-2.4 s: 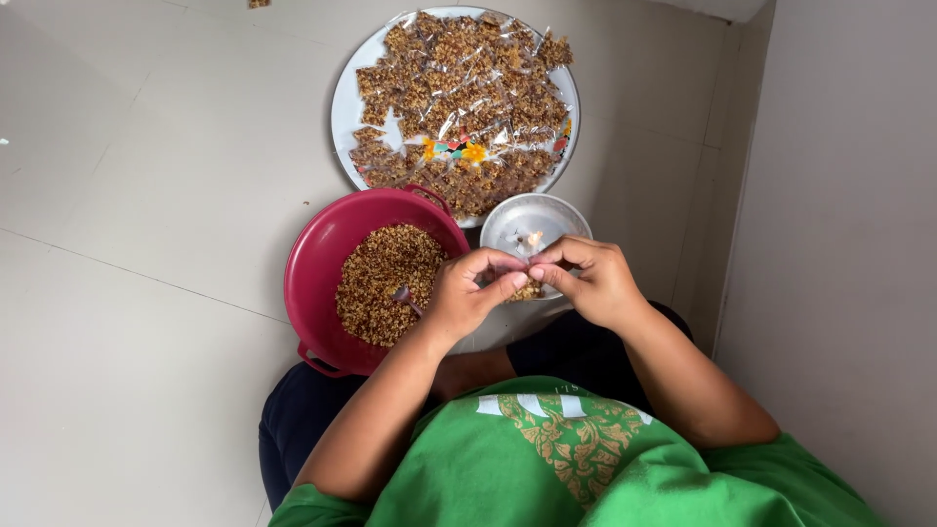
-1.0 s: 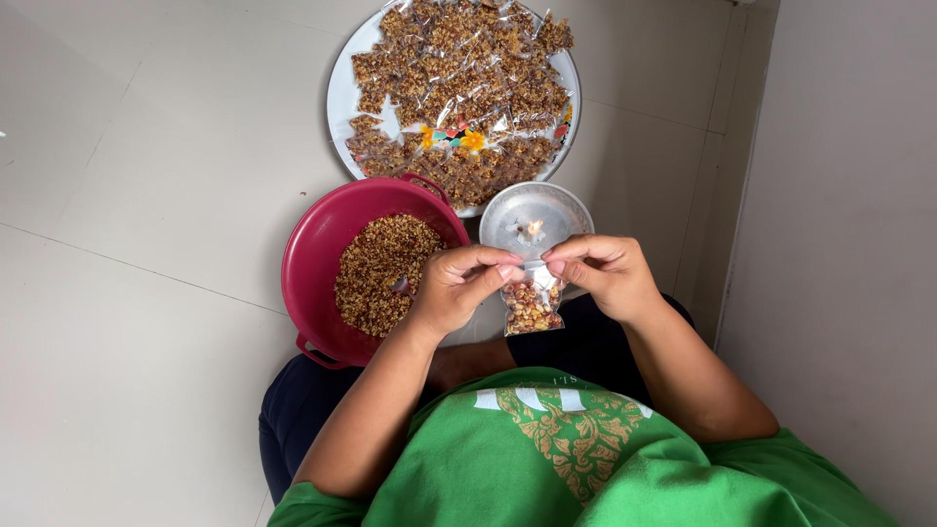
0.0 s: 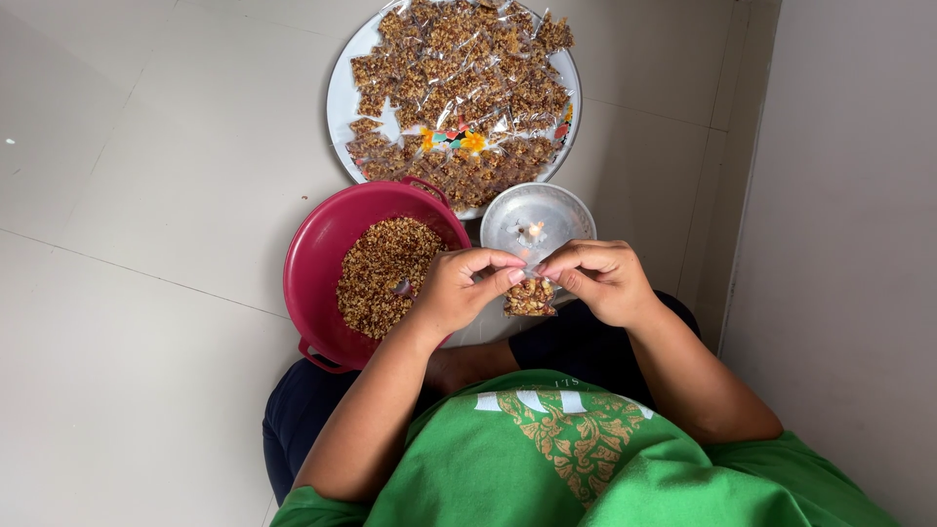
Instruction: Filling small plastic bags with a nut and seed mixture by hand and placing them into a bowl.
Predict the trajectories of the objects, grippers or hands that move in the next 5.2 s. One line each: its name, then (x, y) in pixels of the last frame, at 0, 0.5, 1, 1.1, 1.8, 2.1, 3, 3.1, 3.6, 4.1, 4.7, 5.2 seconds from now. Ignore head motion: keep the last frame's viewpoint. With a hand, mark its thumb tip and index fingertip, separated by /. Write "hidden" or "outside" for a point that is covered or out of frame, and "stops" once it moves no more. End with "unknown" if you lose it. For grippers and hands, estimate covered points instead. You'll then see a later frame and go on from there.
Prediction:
small clear plastic bag of nut mixture: (530, 293) (520, 287) (516, 282) (515, 282) (515, 277) (517, 278) (518, 282) (519, 283) (531, 283) (513, 290) (539, 303) (510, 306)
left hand: (520, 276)/(521, 264) (512, 269)/(516, 264) (509, 267)/(513, 262) (510, 266)/(514, 264) (500, 266)/(507, 263) (506, 266)/(511, 267) (500, 269)/(492, 283) (496, 269)/(492, 283) (479, 272)/(477, 284) (494, 282)/(500, 287) (530, 299)/(531, 291) (498, 290)/(492, 292)
right hand: (549, 273)/(547, 278) (532, 270)/(534, 253) (526, 265)/(523, 261) (524, 266)/(522, 264) (528, 257)/(528, 253) (529, 258)/(534, 259) (525, 274)/(533, 282) (528, 275)/(536, 285) (541, 275)/(547, 282) (519, 287)/(529, 292) (544, 291)/(553, 298) (514, 289)/(518, 287)

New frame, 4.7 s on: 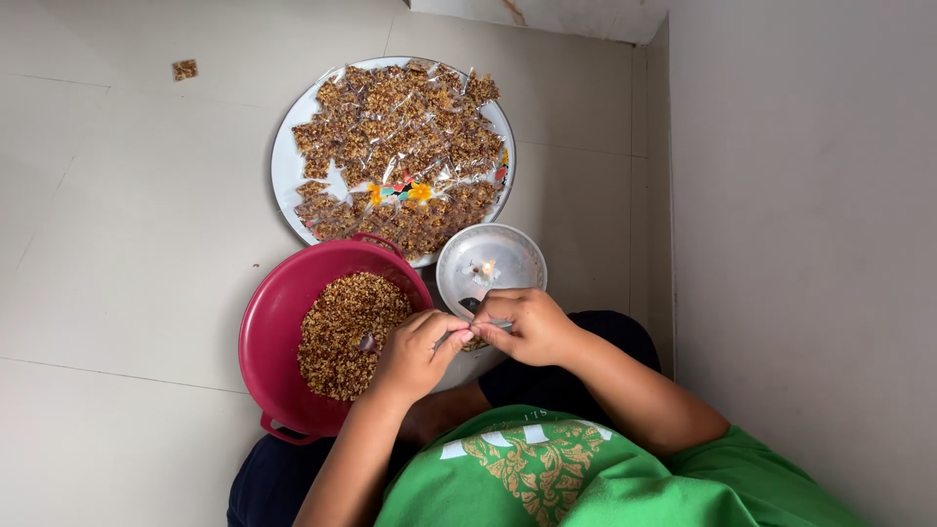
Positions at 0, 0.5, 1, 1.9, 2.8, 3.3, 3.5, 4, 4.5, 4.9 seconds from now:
small clear plastic bag of nut mixture: (474, 338) (450, 345) (455, 334) (459, 303) stops
left hand: (467, 336)/(467, 328) (435, 331)/(430, 334) (429, 323)/(428, 320) (433, 288)/(431, 289) (433, 284)/(433, 285) stops
right hand: (477, 327)/(487, 332) (452, 328)/(456, 325) (455, 308)/(459, 310) (464, 283)/(463, 287) (465, 286)/(464, 289) (469, 286)/(467, 289) stops

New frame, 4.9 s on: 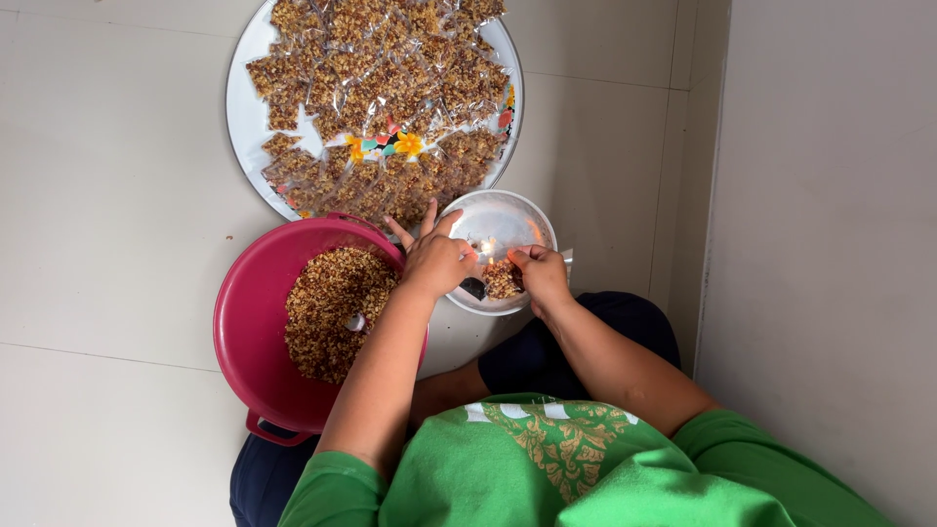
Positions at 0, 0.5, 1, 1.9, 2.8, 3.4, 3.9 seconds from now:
small clear plastic bag of nut mixture: (501, 277) (494, 277) (486, 284) (482, 314) (488, 301) (490, 287) (484, 279)
left hand: (475, 256)/(472, 247) (467, 259)/(463, 254) (451, 275)/(451, 269) (473, 300)/(470, 279) (469, 292)/(470, 292) (471, 263)/(475, 266) (476, 258)/(477, 259)
right hand: (513, 251)/(511, 255) (504, 252)/(503, 256) (491, 259)/(491, 262) (484, 296)/(485, 294) (491, 278)/(491, 278) (499, 269)/(503, 268) (505, 257)/(504, 265)

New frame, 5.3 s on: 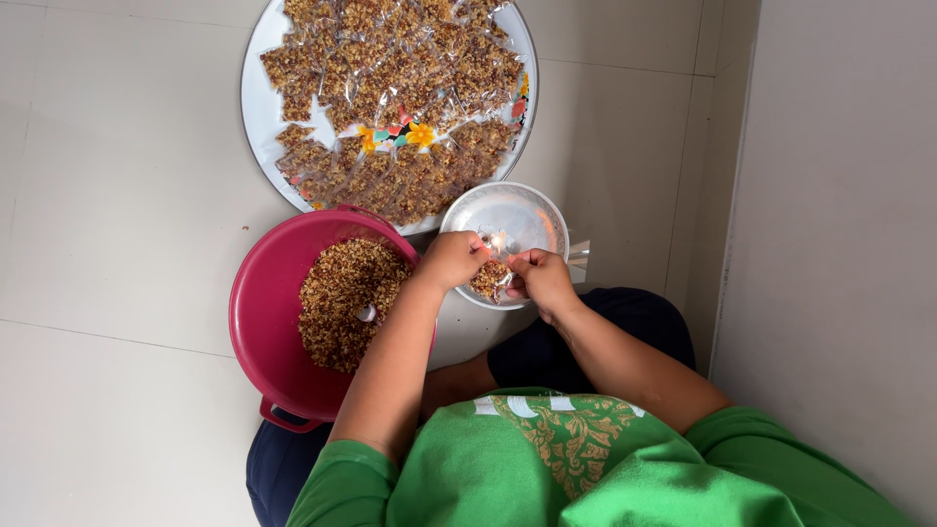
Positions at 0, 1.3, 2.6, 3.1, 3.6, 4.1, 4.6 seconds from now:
small clear plastic bag of nut mixture: (490, 275) (486, 274) (486, 276) (468, 305) (474, 317) (477, 302) (468, 297)
left hand: (484, 255)/(480, 261) (476, 257)/(474, 263) (465, 279)/(464, 269) (446, 289)/(439, 251) (429, 307)/(423, 257) (478, 326)/(468, 286) (468, 307)/(459, 300)
right hand: (513, 257)/(510, 264) (509, 258)/(506, 263) (502, 262)/(501, 263) (486, 291)/(488, 294) (493, 296)/(495, 299) (498, 279)/(499, 281) (480, 314)/(491, 304)

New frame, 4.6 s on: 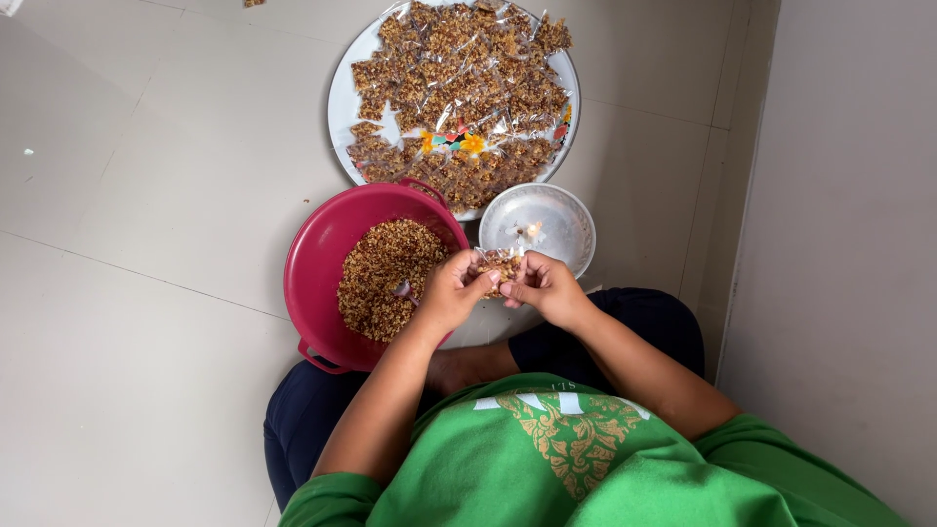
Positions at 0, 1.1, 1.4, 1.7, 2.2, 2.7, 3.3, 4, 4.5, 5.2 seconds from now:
small clear plastic bag of nut mixture: (498, 271) (510, 298) (518, 302) (517, 305) (517, 292) (519, 296) (507, 277) (488, 256) (491, 281) (525, 266)
left hand: (497, 277)/(490, 271) (494, 281)/(499, 275) (498, 279)/(506, 280) (493, 276)/(507, 278) (513, 297)/(504, 295) (507, 292)/(498, 303) (507, 280)/(498, 288) (495, 276)/(493, 260) (495, 287)/(494, 280) (339, 327)/(329, 308)
right hand: (504, 289)/(515, 283) (533, 274)/(529, 280) (527, 276)/(526, 285) (530, 270)/(530, 284) (518, 290)/(527, 297) (517, 282)/(521, 282) (511, 287)/(522, 288) (515, 282)/(499, 267) (504, 289)/(513, 292) (535, 269)/(535, 268)

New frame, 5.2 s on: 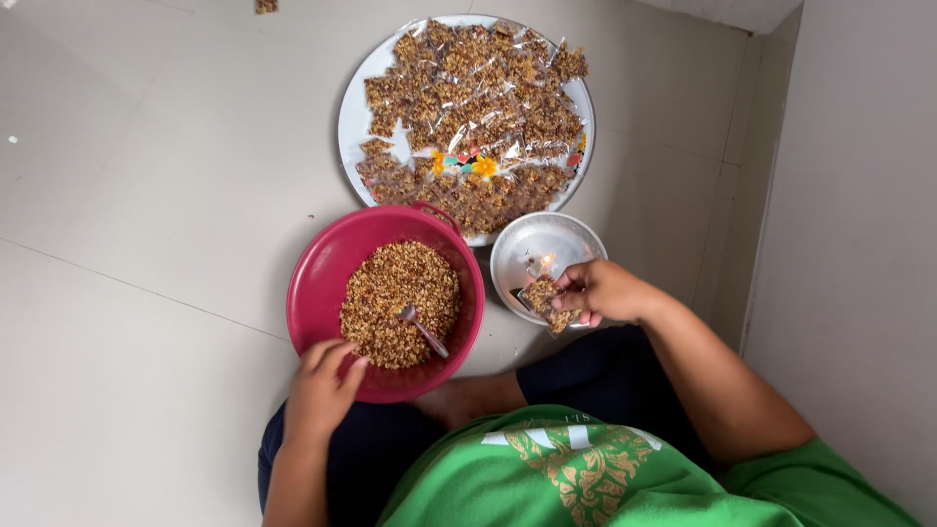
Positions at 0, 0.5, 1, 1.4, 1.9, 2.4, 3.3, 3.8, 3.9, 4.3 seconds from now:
left hand: (364, 364)/(353, 344) (270, 346)/(268, 335) (272, 298)/(247, 288) (282, 294)/(249, 282) (281, 290)/(245, 285) (280, 285)/(244, 286) (301, 260)/(259, 272) (312, 236)/(271, 254) (312, 231)/(271, 250) (299, 244)/(260, 264)
right hand: (558, 305)/(558, 303) (586, 192)/(587, 172) (607, 273)/(631, 263) (565, 275)/(623, 264) (540, 292)/(602, 276) (549, 287)/(603, 269) (533, 297)/(585, 280) (546, 294)/(597, 277) (547, 300)/(599, 282) (562, 306)/(613, 289)

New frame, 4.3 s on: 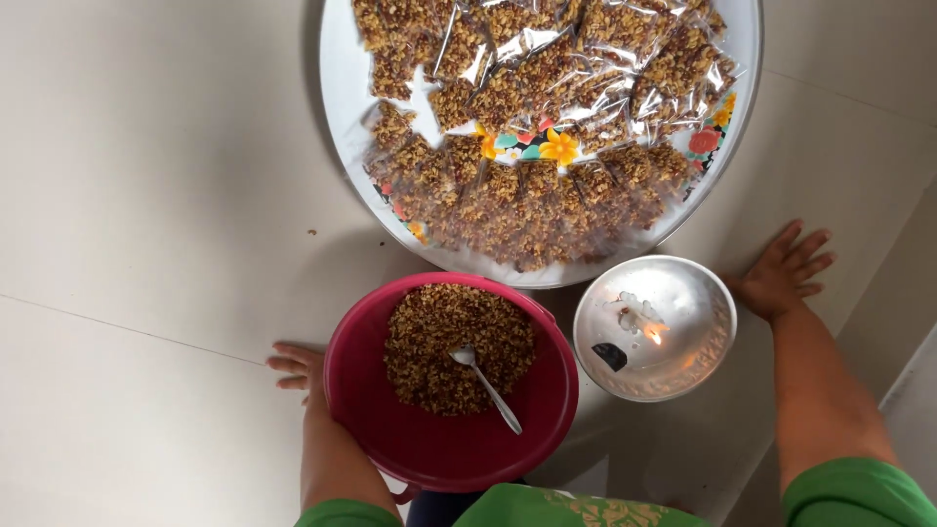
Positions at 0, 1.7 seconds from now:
left hand: (326, 328)/(294, 361) (369, 457)/(317, 445)

